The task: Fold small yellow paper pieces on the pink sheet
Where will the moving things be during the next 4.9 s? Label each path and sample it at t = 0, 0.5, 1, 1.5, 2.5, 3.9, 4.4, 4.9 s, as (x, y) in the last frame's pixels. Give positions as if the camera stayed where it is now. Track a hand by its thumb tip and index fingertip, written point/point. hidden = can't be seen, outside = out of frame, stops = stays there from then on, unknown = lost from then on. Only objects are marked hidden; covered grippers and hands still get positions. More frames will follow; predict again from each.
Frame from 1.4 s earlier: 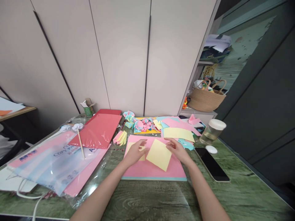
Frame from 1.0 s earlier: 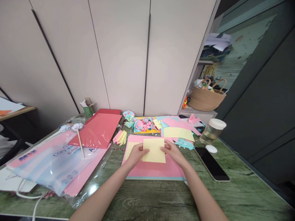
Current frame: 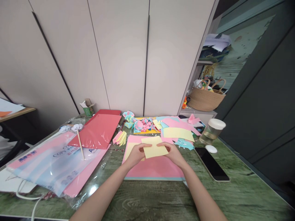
left hand: (150, 148)/(151, 145) (149, 148)/(149, 146) (150, 149)/(147, 140) (151, 149)/(151, 146) stops
right hand: (158, 152)/(157, 146) (159, 146)/(158, 147) (158, 146)/(157, 144) (158, 146)/(156, 147) (160, 144)/(159, 143) (160, 146)/(159, 145) unknown

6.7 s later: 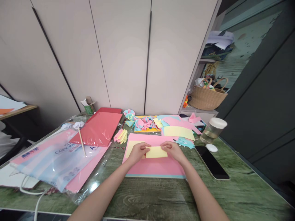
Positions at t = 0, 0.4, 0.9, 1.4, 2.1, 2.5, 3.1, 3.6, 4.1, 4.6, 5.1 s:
left hand: (150, 148)/(150, 146) (151, 150)/(150, 148) (153, 151)/(151, 148) (152, 152)/(151, 149) (153, 153)/(153, 148) (153, 155)/(153, 149) (152, 155)/(152, 149) (149, 159)/(151, 150) stops

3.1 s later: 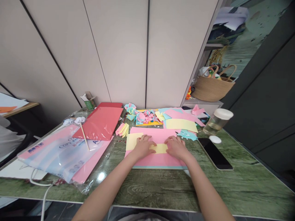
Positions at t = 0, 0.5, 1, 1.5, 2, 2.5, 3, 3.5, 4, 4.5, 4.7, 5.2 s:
yellow paper square: (159, 149) (159, 148) (157, 149) (159, 149) (156, 149) (159, 148) (159, 148) (157, 147) (159, 154) stops
left hand: (154, 148)/(154, 141) (151, 152)/(153, 143) (151, 153)/(153, 144) (151, 154)/(153, 144) (151, 154)/(154, 144) (151, 154)/(154, 144) (151, 154)/(154, 145) (157, 152)/(156, 148) (154, 152)/(154, 148) unknown
right hand: (166, 147)/(167, 141) (167, 147)/(168, 143) (160, 152)/(159, 142) (170, 147)/(170, 140) (156, 151)/(156, 140) (166, 147)/(165, 140) (169, 144)/(169, 139) (161, 145)/(162, 141) (160, 145)/(160, 140) (161, 143)/(162, 139) (162, 143)/(163, 139) (165, 143)/(164, 139)

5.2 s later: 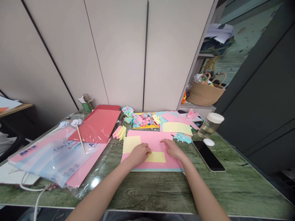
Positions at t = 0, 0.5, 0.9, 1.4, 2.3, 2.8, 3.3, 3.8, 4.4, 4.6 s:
yellow paper square: (156, 157) (154, 158) (155, 160) (153, 156) (154, 158) (154, 158) (153, 155) (152, 152) (152, 158) (153, 155)
left hand: (151, 154)/(151, 150) (152, 153)/(152, 148) (154, 149)/(154, 146) (150, 144)/(151, 140) (153, 148)/(154, 146) (153, 149)/(154, 146) unknown
right hand: (161, 146)/(161, 142) (154, 150)/(153, 145) (152, 150)/(152, 147) (155, 148)/(154, 145) (152, 148)/(151, 145) (151, 148)/(150, 145) unknown

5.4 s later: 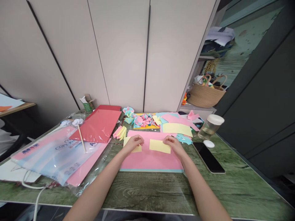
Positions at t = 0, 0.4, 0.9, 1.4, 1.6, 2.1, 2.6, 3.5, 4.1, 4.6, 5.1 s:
yellow paper square: (160, 146) (154, 159) (154, 161) (151, 153) (149, 150) (153, 150) (152, 156) (158, 147) (155, 152) (149, 143) (153, 150)
left hand: (145, 140)/(146, 138) (154, 150)/(154, 147) unknown
right hand: (163, 140)/(161, 137) (153, 148)/(151, 146) (153, 151)/(151, 149) (157, 146)/(155, 144) (160, 144)/(158, 142) (157, 143)/(155, 141) (154, 146)/(153, 144) (162, 139)/(161, 137) (157, 145)/(155, 143) (160, 142)/(158, 140) (157, 141)/(157, 144)

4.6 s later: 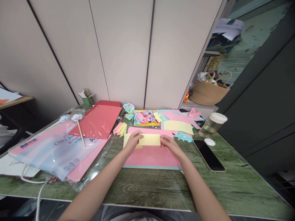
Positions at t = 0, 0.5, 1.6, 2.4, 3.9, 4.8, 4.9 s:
yellow paper square: (150, 140) (154, 147) (151, 152) (155, 152) stops
left hand: (143, 133)/(145, 132) (150, 137)/(157, 142) (151, 140)/(151, 140) (147, 152)/(153, 145) stops

